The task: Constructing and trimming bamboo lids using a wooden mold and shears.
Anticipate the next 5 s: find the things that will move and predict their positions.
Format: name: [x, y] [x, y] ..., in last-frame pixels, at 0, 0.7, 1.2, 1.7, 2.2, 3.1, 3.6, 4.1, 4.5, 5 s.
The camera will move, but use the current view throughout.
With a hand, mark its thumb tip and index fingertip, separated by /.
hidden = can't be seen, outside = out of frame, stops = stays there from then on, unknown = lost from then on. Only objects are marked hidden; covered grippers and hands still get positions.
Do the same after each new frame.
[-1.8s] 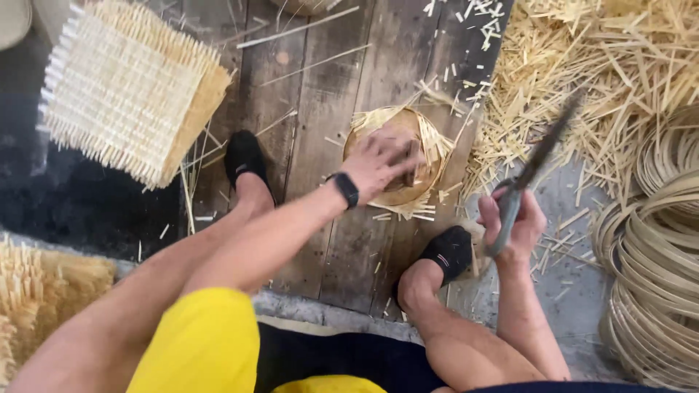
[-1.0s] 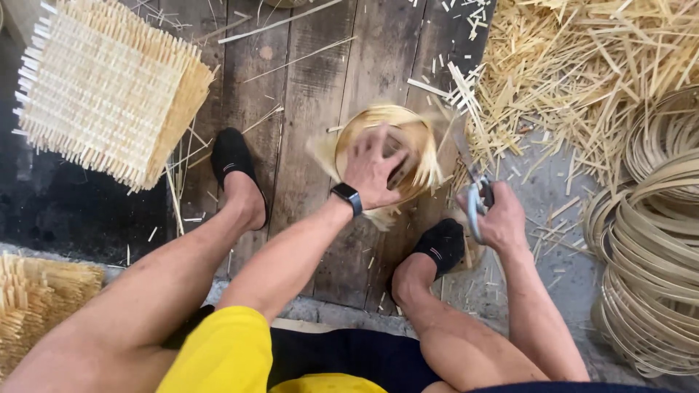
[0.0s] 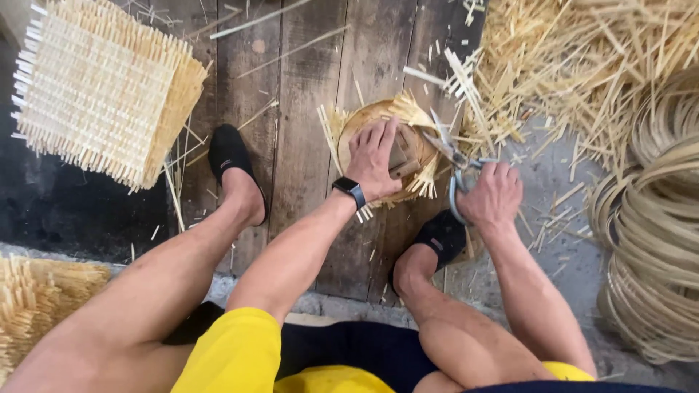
large metal shears: [457, 159] [465, 157] [480, 156] [484, 156] [484, 165] [483, 163] [486, 155] stops
round wooden mold with block base: [390, 151] [399, 158] [419, 151] [423, 158] [416, 160] [413, 160] [418, 153] [417, 155] stops
round woven bamboo lid: [387, 150] [398, 158] [417, 151] [422, 158] [413, 159] [411, 159] [416, 151] [415, 153] stops
left hand: [397, 181]/[392, 116] [392, 197]/[423, 134] [419, 186]/[434, 123] [402, 191]/[455, 150] [406, 201]/[446, 156] [396, 199]/[431, 166] [423, 197]/[432, 144] [397, 187]/[421, 123] [384, 183]/[436, 131] [423, 194]/[438, 148]
right hand: [460, 184]/[490, 175] [474, 170]/[494, 162] [475, 177]/[503, 169] [493, 178]/[511, 171] [496, 179]/[509, 178] [494, 184]/[506, 168] [494, 173]/[505, 173] [493, 168]/[511, 166] [492, 172]/[507, 171] [479, 169]/[508, 161]

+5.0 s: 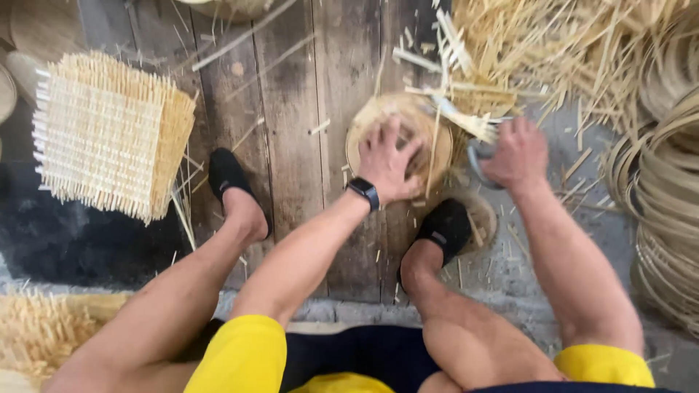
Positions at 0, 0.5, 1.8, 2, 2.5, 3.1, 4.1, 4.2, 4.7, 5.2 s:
large metal shears: [476, 131] [530, 122] [520, 114] stops
round wooden mold with block base: [401, 146] [398, 149] [404, 151] [409, 141] [416, 133] [435, 144] [511, 148] [510, 142] [504, 144] [384, 135]
round woven bamboo lid: [400, 146] [399, 145] [407, 152] [410, 140] [403, 123] [409, 127] [305, 2] outside outside outside
left hand: [416, 181]/[422, 132] [395, 112]/[381, 82] [362, 140]/[358, 139] [371, 159]/[376, 160] [368, 147]/[373, 148] [388, 137]/[395, 122] [298, 73]/[307, 66] [245, 7]/outside outside [352, 132]/[349, 120]
right hand: [476, 145]/[506, 132] [503, 154]/[546, 147] [451, 170]/[450, 172] [446, 170]/[439, 168] [436, 166]/[480, 132] [421, 161]/[459, 134] [506, 163]/[542, 135] [508, 163]/[544, 136] [501, 161]/[537, 137] [429, 147]/[414, 120]

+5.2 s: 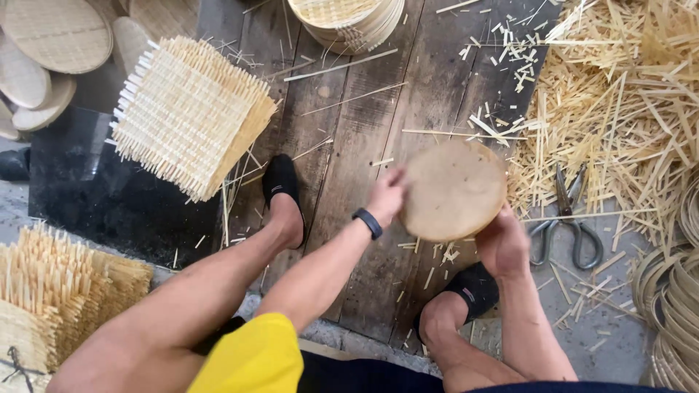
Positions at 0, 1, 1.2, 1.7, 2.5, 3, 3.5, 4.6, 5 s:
round wooden mold with block base: [453, 191] [431, 178] [431, 178] hidden hidden hidden hidden hidden hidden
woven bamboo mat: [183, 118] [140, 86] [356, 117] [445, 171] [445, 165] [432, 158] [434, 156] [432, 183] [432, 183]
thin bamboo hoop: hidden hidden hidden hidden hidden hidden hidden [475, 299] [494, 238]
left hand: [411, 177]/[408, 165] [181, 87]/[171, 89] [356, 167]/[355, 167] [383, 166]/[366, 147] [413, 211]/[445, 182] [410, 225]/[440, 188] [413, 230]/[444, 183] [483, 170]/[454, 227] [420, 141]/[446, 164]
right hand: [495, 214]/[481, 186] [487, 212]/[494, 197] [516, 204]/[503, 193] [482, 200]/[490, 190] [483, 194]/[495, 188] outside outside [479, 222]/[480, 226] [569, 175]/[558, 170]

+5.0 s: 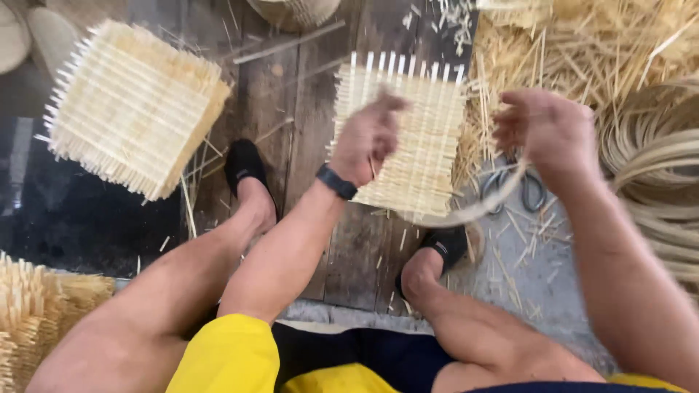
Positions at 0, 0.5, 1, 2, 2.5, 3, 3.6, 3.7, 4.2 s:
woven bamboo mat: [399, 136] [399, 136] [399, 136] [399, 136] [386, 140] [400, 132] [396, 124] [391, 120] [390, 144]
thin bamboo hoop: [453, 169] [439, 164] [389, 142] [385, 149] [388, 154] [396, 151] [392, 147] [389, 144] [387, 158]
left hand: [380, 87]/[404, 111] [368, 90]/[373, 93] [342, 136]/[339, 125] [341, 146]/[332, 142] [341, 147]/[333, 145] [390, 101]/[393, 101] [391, 93]/[395, 96] [393, 95]/[394, 98] [389, 91]/[380, 105]
right hand: [505, 101]/[495, 103] [504, 110]/[485, 118] [440, 147]/[444, 141] [433, 155]/[440, 150] [434, 159]/[442, 154] [353, 203]/[364, 159] [393, 139]/[394, 116] [405, 104]/[407, 92] [445, 103]/[442, 106]

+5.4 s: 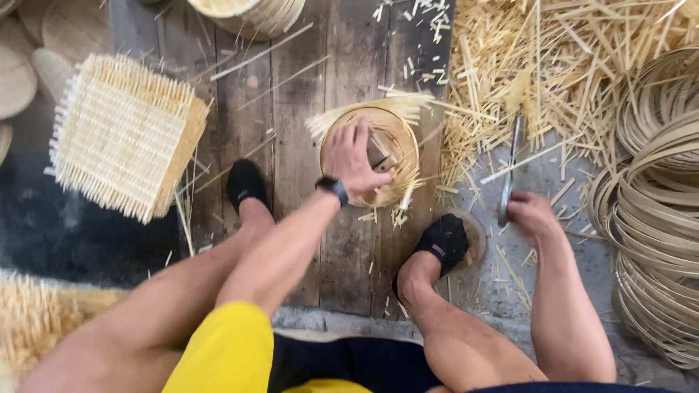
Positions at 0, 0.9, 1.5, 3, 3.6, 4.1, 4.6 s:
large metal shears: [510, 169] [457, 171] [456, 196] [451, 159] [451, 164] [467, 166] [464, 165]
round wooden mold with block base: [374, 153] [368, 147] [371, 152] [393, 171] [389, 169] stops
woven bamboo mat: [370, 148] [364, 142] [367, 150] [393, 169] [388, 167] [392, 166] [386, 165]
thin bamboo hoop: [370, 155] [366, 151] [369, 157] [391, 172] [386, 170] [392, 168] [386, 167]
left hand: [389, 174]/[364, 117] [391, 161]/[342, 117] [398, 151]/[334, 141] [403, 201]/[396, 136] [396, 208]/[404, 139] [402, 204]/[412, 144] [376, 209]/[413, 161]
right hand: [500, 207]/[508, 197] [436, 183]/[431, 190] [446, 216]/[471, 210] [456, 171]/[482, 159] [462, 180]/[479, 177] [489, 170]/[493, 170] [475, 171]/[485, 167]

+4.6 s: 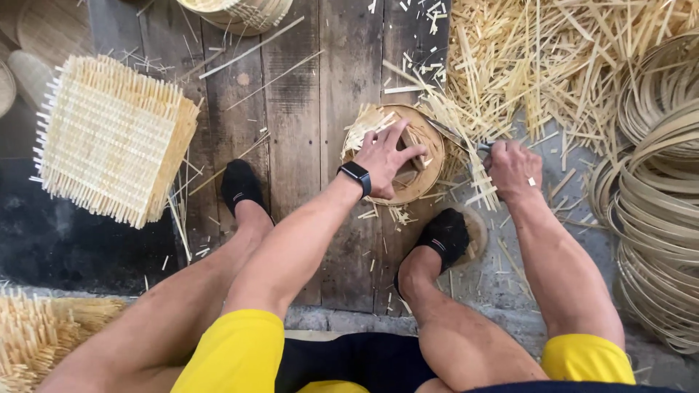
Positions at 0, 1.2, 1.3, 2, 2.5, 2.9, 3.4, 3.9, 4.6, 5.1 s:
large metal shears: [475, 150] [468, 139] [479, 141] [475, 151] [483, 142] [471, 146] [474, 139] [534, 130] [541, 129] [541, 129]
round wooden mold with block base: [399, 154] [403, 149] [400, 143] [408, 153] [411, 147] [408, 150] [408, 154] [399, 159] [399, 167] [406, 164]
woven bamboo mat: [395, 153] [400, 148] [399, 142] [406, 149] [409, 146] [404, 149] [405, 151] [400, 157] [401, 166] [407, 166]
thin bamboo hoop: [395, 155] [399, 149] [398, 143] [406, 152] [409, 146] [404, 149] [405, 151] [400, 157] [401, 166] [407, 166]
left hand: [386, 198]/[424, 148] [403, 187]/[423, 141] [410, 177]/[399, 118] [394, 181]/[423, 124] [410, 182]/[421, 115] [393, 188]/[432, 133] [384, 193]/[435, 147] [400, 116]/[392, 98] [385, 120]/[372, 112] [363, 154]/[358, 153]
right hand: [488, 156]/[499, 152] [483, 159]/[500, 157] [494, 156]/[508, 160] [488, 157]/[504, 146] [496, 159]/[506, 147] [487, 165]/[506, 142] [480, 162]/[501, 153] [505, 167]/[548, 153] [442, 173]/[444, 176] [450, 176]/[446, 179]

